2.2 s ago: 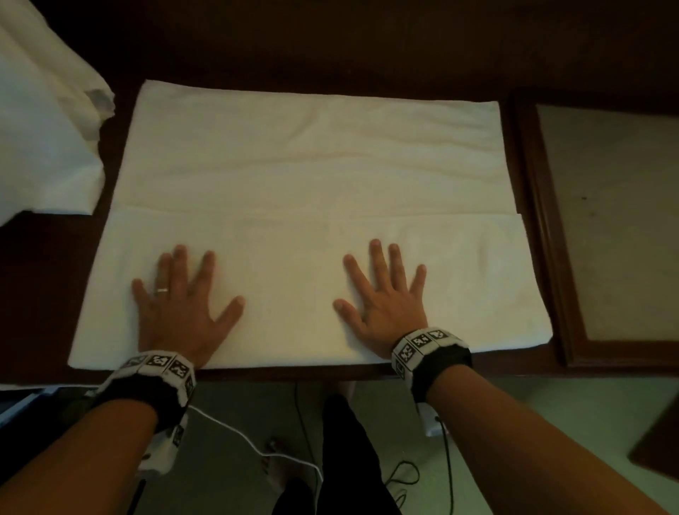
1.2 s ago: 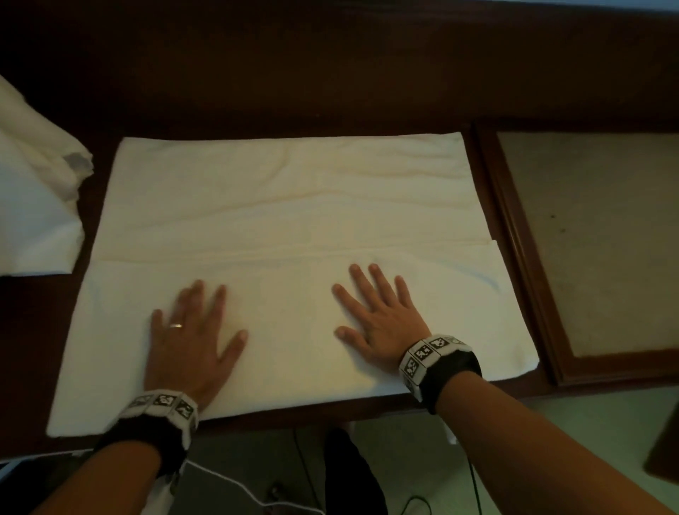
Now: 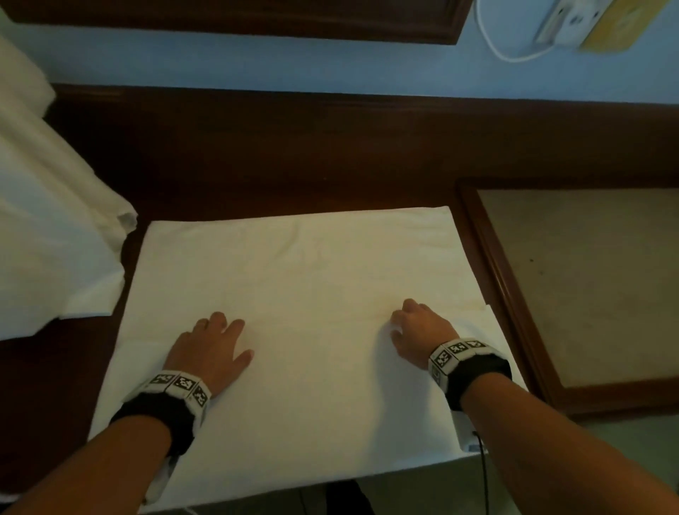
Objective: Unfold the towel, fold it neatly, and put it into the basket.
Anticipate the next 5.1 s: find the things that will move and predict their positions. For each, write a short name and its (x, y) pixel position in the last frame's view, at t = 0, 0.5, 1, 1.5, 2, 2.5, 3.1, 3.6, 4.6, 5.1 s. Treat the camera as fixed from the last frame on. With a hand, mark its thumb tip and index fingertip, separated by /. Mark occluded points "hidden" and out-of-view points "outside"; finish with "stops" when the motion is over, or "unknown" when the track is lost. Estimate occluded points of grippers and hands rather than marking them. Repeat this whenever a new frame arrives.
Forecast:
white Marco Polo Hotel towel: (306, 340) (306, 340) (318, 330) (318, 325) (319, 361) (307, 366) (305, 306) (303, 307) (336, 301) (337, 309)
left hand: (253, 348)/(243, 320) (243, 250)/(241, 225) (249, 231)/(246, 210) (243, 225)/(238, 220) (217, 352)/(212, 336) (270, 443)/(280, 385) (271, 370)/(288, 328) (310, 373)/(327, 332) (119, 394)/(156, 348) (147, 425)/(155, 391)
right hand: (393, 328)/(395, 320) (397, 238)/(387, 217) (393, 220)/(386, 198) (404, 209)/(406, 204) (456, 308)/(454, 302) (453, 415)/(434, 364) (446, 347)/(421, 308) (466, 343)/(436, 307) (298, 363)/(269, 342) (274, 388)/(267, 364)

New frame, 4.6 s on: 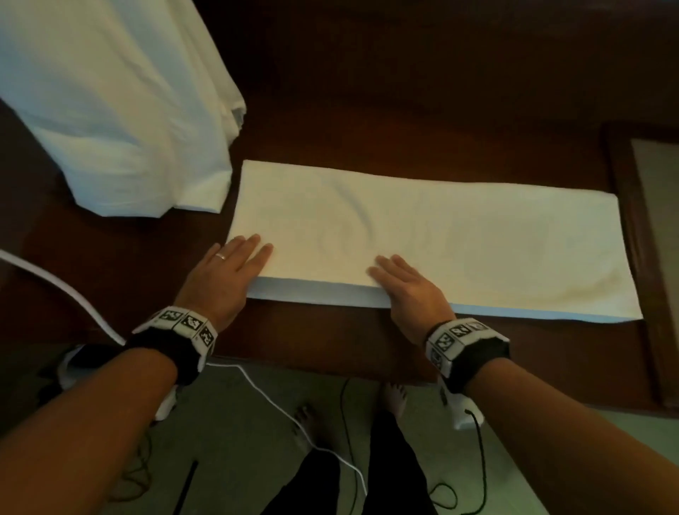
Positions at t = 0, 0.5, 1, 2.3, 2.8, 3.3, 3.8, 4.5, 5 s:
white Marco Polo Hotel towel: (430, 242) (423, 250) (413, 250) (398, 251) (398, 254) (391, 252) (402, 250) (374, 252) (382, 250)
left hand: (227, 289)/(262, 253) (254, 321)/(257, 293) (305, 284)/(282, 241) (406, 260)/(376, 233) (416, 257)/(389, 227) (331, 228)/(310, 194) (251, 260)/(231, 240) (292, 278)/(270, 243) (450, 280)/(420, 248)
right hand: (398, 295)/(370, 269) (377, 314)/(365, 290) (386, 300)/(392, 253) (512, 270)/(523, 233) (557, 233)/(579, 210) (421, 275)/(428, 233) (406, 270)/(427, 227) (543, 313)/(555, 286) (582, 273)/(600, 263)

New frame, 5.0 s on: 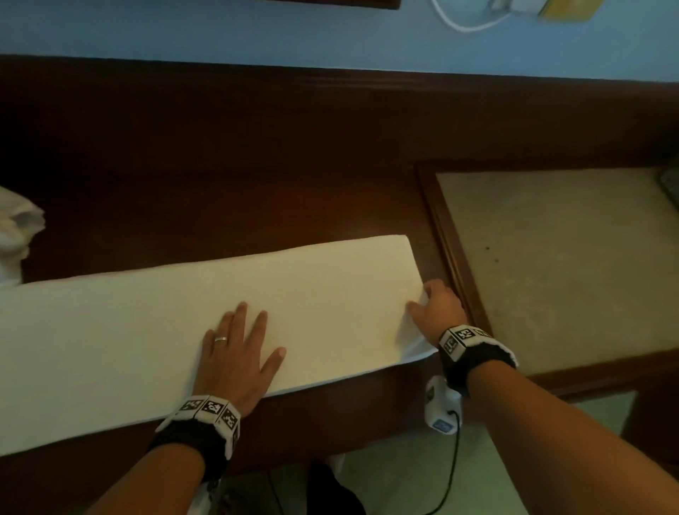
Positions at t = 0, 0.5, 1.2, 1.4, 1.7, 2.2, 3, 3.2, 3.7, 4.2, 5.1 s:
white Marco Polo Hotel towel: (212, 331) (246, 326) (294, 284) (276, 296) (275, 309) (305, 290) (301, 303) (301, 303) (299, 314) (298, 312) (293, 314)
left hand: (280, 348)/(260, 316) (310, 336)/(279, 301) (227, 357)/(215, 337) (172, 357)/(165, 335) (165, 377)/(170, 361) (262, 346)/(270, 318) (218, 402)/(236, 375) (223, 401)/(236, 377) (245, 399)/(239, 382) (223, 411)/(227, 389) (205, 404)/(216, 381)
right hand: (410, 305)/(425, 290) (399, 300)/(407, 293) (356, 175)/(357, 158) (259, 298)/(248, 278) (277, 365)/(256, 340) (352, 356)/(351, 333) (354, 407)/(348, 382) (352, 396)/(345, 380) (342, 405)/(348, 392) (328, 421)/(321, 397) (332, 433)/(328, 414)

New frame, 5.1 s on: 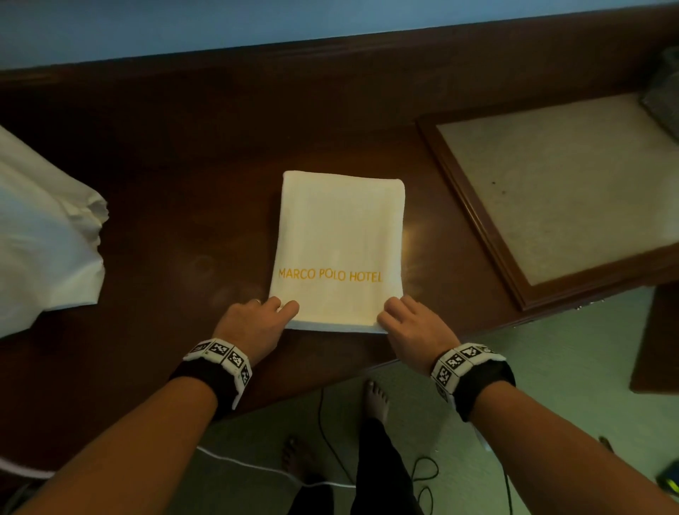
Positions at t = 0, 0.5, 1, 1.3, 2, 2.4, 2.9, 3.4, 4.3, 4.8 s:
white Marco Polo Hotel towel: (339, 250) (340, 250) (340, 250) (340, 252) (343, 253) (347, 251) (364, 227) (436, 207) outside outside
left hand: (278, 335)/(286, 313) (291, 295)/(274, 297) (280, 296)/(275, 298) (284, 304)/(275, 310) (306, 288)/(284, 288) (322, 286)/(306, 279) (339, 236)/(318, 228) (394, 187)/(342, 166) outside outside
right hand: (389, 341)/(383, 325) (382, 309)/(400, 307) (395, 297)/(396, 298) (389, 314)/(397, 320) (386, 287)/(396, 286) (375, 284)/(384, 279) (394, 232)/(406, 218) (490, 206)/(512, 178) outside outside

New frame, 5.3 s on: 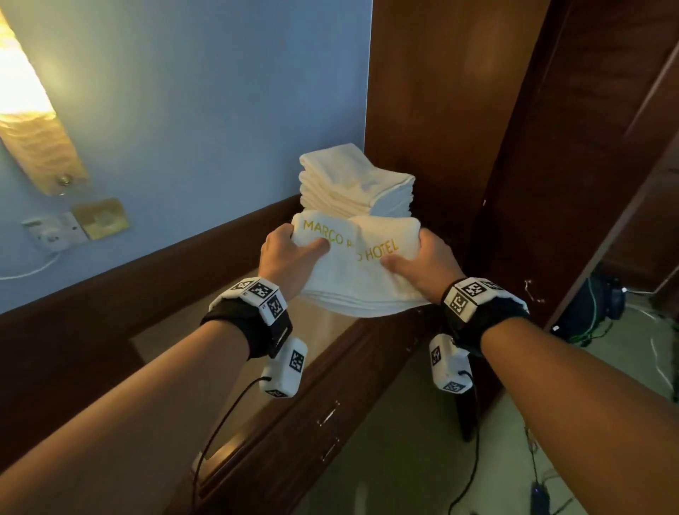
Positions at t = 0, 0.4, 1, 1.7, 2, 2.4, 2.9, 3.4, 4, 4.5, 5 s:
white Marco Polo Hotel towel: (355, 260) (357, 156) (366, 112) (358, 137) (362, 144) (369, 159) (369, 166) (360, 170) (362, 172) (358, 163) (352, 164)
left hand: (325, 241)/(312, 244) (330, 137)/(319, 144) (346, 95)/(337, 103) (360, 139)/(352, 135) (369, 150)/(365, 150) (376, 177)/(365, 180) (354, 148)/(339, 135) (346, 145)/(322, 136) (349, 151)/(324, 143) (361, 166)/(344, 154) (372, 173)/(351, 164)
right hand: (382, 258)/(402, 245) (380, 156)/(397, 144) (384, 112)/(395, 101) (373, 135)/(368, 123) (382, 146)/(382, 141) (395, 164)/(400, 157) (372, 144)/(363, 131) (355, 148)/(342, 136) (359, 153)/(348, 140) (377, 168)/(376, 164) (372, 175)/(370, 167)

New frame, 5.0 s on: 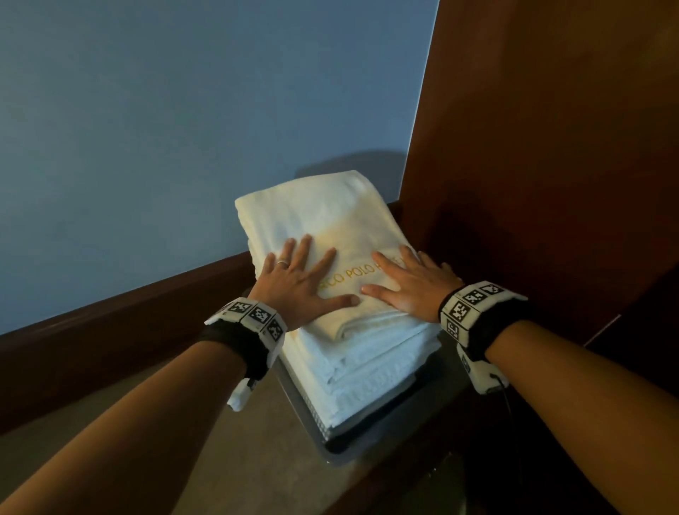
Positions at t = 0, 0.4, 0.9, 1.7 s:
left hand: (357, 299)/(334, 247) (350, 241)/(343, 198) (338, 240)/(328, 202) (302, 238)/(288, 197)

